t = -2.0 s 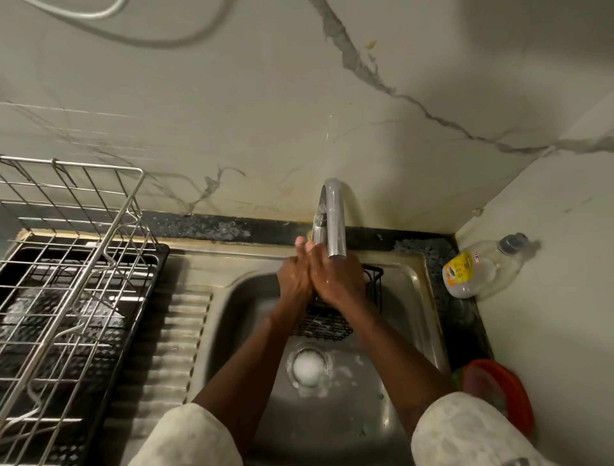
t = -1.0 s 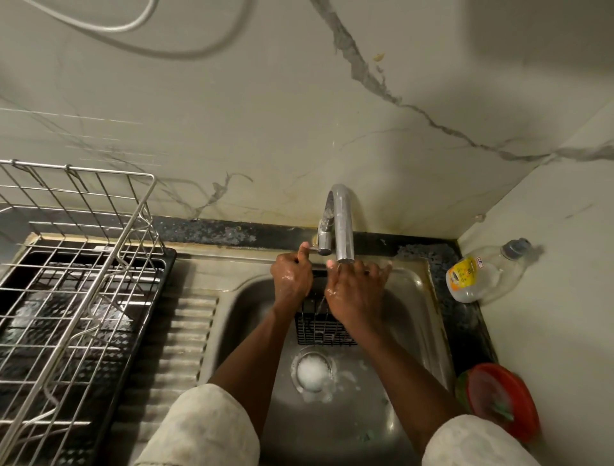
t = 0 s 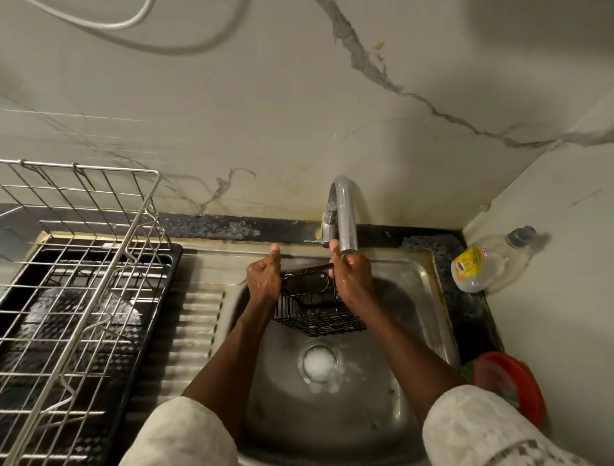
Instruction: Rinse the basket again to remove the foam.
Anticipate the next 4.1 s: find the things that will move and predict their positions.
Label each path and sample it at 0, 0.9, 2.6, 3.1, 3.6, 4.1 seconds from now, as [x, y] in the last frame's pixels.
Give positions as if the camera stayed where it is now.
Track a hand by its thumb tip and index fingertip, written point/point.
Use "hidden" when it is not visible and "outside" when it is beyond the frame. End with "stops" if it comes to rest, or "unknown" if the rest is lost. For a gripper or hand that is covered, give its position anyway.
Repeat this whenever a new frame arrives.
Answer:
black wire basket: [315, 299] [322, 310] [339, 324] [328, 319] stops
left hand: [277, 243]/[276, 274] [288, 264]/[288, 278] [288, 278]/[291, 286] [288, 269]/[288, 293] [290, 266]/[288, 288] [292, 265]/[289, 289]
right hand: [328, 246]/[329, 272] [350, 262]/[350, 292] [301, 269]/[327, 263] [352, 291]/[367, 304] [353, 278]/[367, 298] [358, 281]/[371, 294]

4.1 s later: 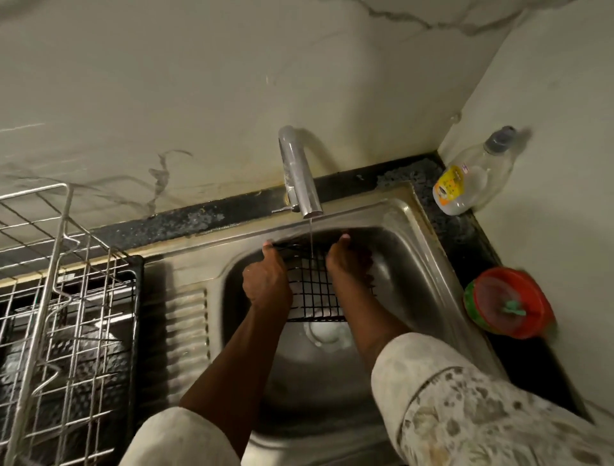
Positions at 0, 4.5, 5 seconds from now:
black wire basket: [321, 284] [312, 269] [320, 270]
right hand: [341, 236]/[359, 245] [283, 237]/[297, 232] unknown

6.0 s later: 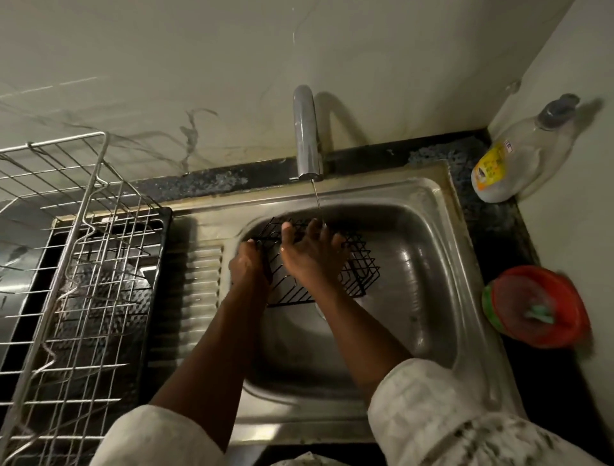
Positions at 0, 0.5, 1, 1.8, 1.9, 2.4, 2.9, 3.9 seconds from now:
left hand: [255, 240]/[266, 247] [249, 227]/[241, 250] [246, 234]/[244, 260] [249, 231]/[249, 256] [254, 224]/[253, 250] [255, 228]/[253, 255] [253, 233]/[254, 258] [255, 227]/[253, 252]
right hand: [297, 224]/[322, 222] [306, 228]/[334, 231] [286, 237]/[316, 233] [322, 221]/[340, 220] [344, 222]/[358, 225] [318, 216]/[341, 218] [296, 219]/[326, 221] [316, 238]/[344, 236]

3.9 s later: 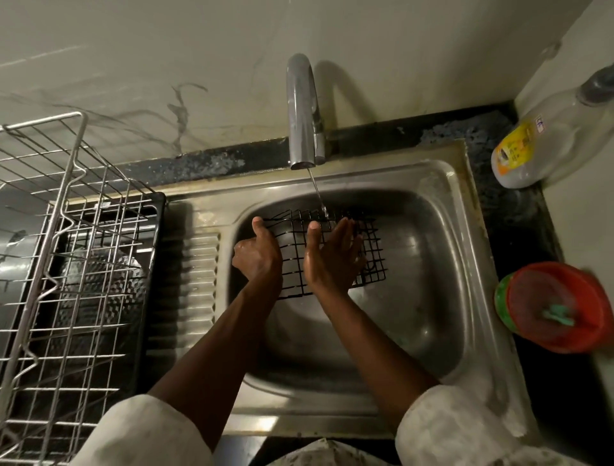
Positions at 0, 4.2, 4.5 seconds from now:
black wire basket: [322, 254] [324, 236] [337, 239]
left hand: [251, 216]/[250, 241] [266, 245]/[268, 231] [278, 213]/[286, 212]
right hand: [316, 227]/[348, 223] [362, 190]/[359, 229] [349, 182]/[346, 208]

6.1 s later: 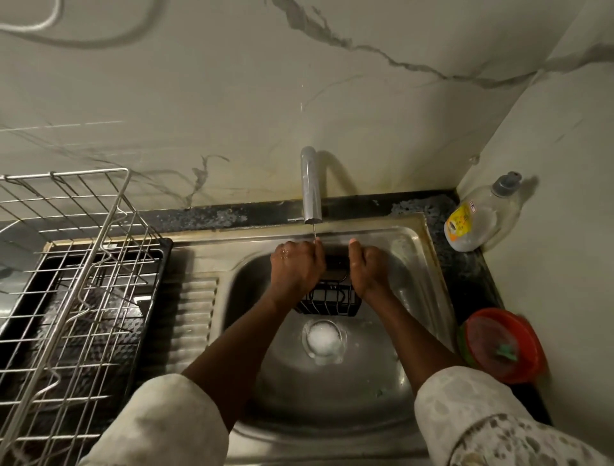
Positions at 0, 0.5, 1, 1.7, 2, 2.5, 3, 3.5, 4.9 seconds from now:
black wire basket: [329, 286] [329, 296] [322, 290] [312, 293] [315, 290] [297, 290] [284, 291] [301, 293] [326, 306]
left hand: [323, 240]/[317, 258] [299, 275]/[277, 283] [284, 284]/[271, 259] [271, 286]/[263, 264] [274, 284]/[267, 261] [265, 283]/[258, 256] [254, 285]/[253, 259] [268, 284]/[262, 258] [286, 283]/[281, 296]
right hand: [355, 239]/[347, 266] [318, 270]/[307, 293] [306, 276]/[300, 281] [329, 281]/[320, 276] [294, 280]/[285, 284] [318, 292]/[317, 296] [320, 313]/[316, 288] [304, 301]/[315, 308] [339, 281]/[341, 272]

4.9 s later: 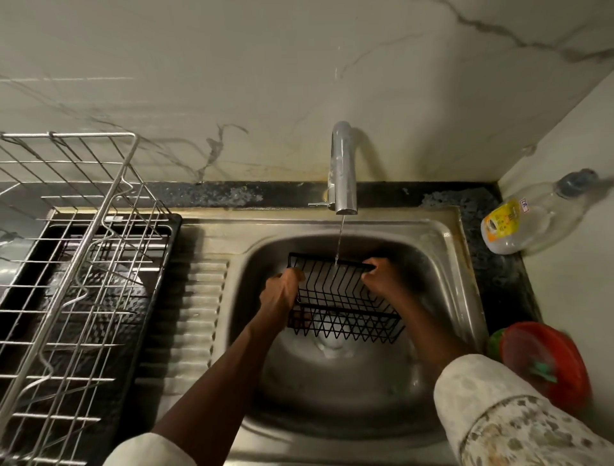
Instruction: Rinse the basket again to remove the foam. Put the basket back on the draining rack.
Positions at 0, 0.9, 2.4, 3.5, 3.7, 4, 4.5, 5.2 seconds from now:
black wire basket: [342, 300] [337, 287] [334, 289] [346, 271] [341, 283] [336, 288] [348, 287] [334, 293]
left hand: [301, 273]/[294, 286] [298, 241]/[299, 269] [284, 254]/[290, 257] unknown
right hand: [357, 273]/[359, 264] [331, 237]/[341, 259] [358, 264]/[364, 257] [349, 230]/[365, 264] [336, 241]/[346, 264] [326, 217]/[328, 212] [309, 206]/[318, 203] [379, 255]/[384, 265]

